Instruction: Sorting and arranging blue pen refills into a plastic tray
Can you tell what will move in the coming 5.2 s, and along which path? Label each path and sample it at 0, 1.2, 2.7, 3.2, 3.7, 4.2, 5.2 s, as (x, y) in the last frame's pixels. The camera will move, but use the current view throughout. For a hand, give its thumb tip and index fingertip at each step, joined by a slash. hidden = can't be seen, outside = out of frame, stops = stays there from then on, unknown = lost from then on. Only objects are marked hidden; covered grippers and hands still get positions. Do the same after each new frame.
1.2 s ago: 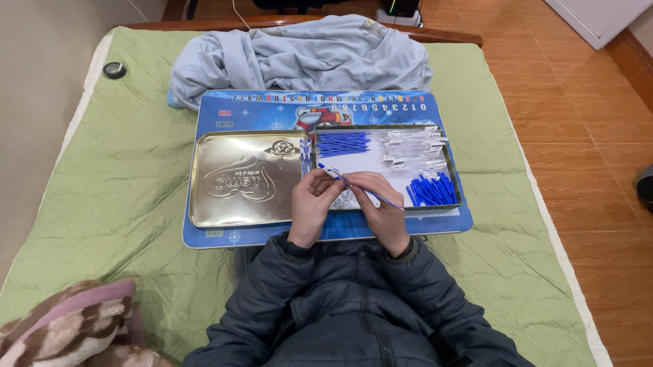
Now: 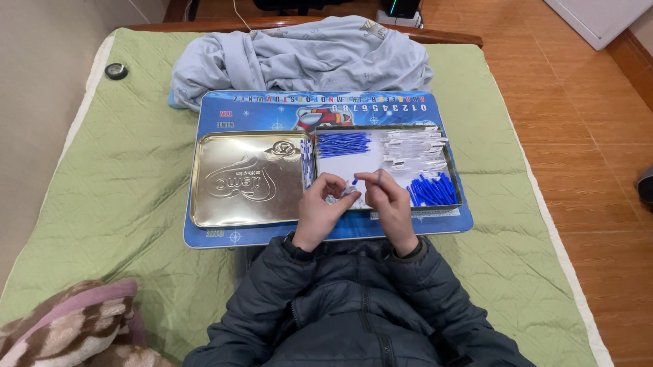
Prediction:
clear pen barrel: (345, 192) (351, 198) hidden (329, 203) (404, 167) (442, 113) (412, 141)
blue pen refill: hidden hidden hidden hidden (385, 181) (391, 178) (372, 171)
blue pen refill: (380, 177) hidden hidden hidden (442, 171) (485, 135) (413, 150)
blue pen cap: (354, 182) (368, 194) (442, 184) hidden hidden hidden hidden
left hand: (358, 193)/(345, 187) (365, 201)/(366, 195) (337, 181)/(346, 206) (311, 185)/(334, 193) (376, 189)/(379, 181) (382, 204)/(384, 192) (368, 199)/(371, 188)
right hand: (374, 183)/(359, 175) (373, 187)/(371, 184) (430, 183)/(428, 173) (355, 218)/(349, 211) (407, 168)/(405, 159) (435, 117)/(436, 106) (417, 158)/(417, 150)

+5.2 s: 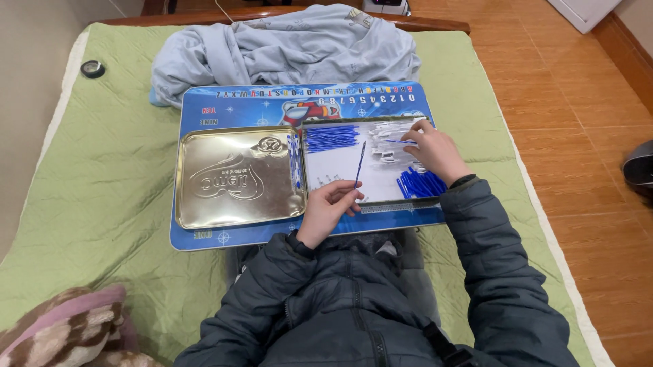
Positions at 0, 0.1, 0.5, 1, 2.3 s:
blue pen refill: (360, 165) (360, 164) (359, 173) (342, 161) (348, 169)
blue pen refill: (402, 142) (405, 140) (382, 155) (353, 173) hidden
left hand: (357, 194)/(360, 182) (356, 193)/(359, 182) (356, 194)/(359, 184) (342, 187)/(345, 177) (345, 190)/(349, 179)
right hand: (405, 149)/(405, 142) (403, 146)/(401, 139) (363, 156)/(357, 155) (355, 178)/(354, 175) (351, 156)/(346, 151)

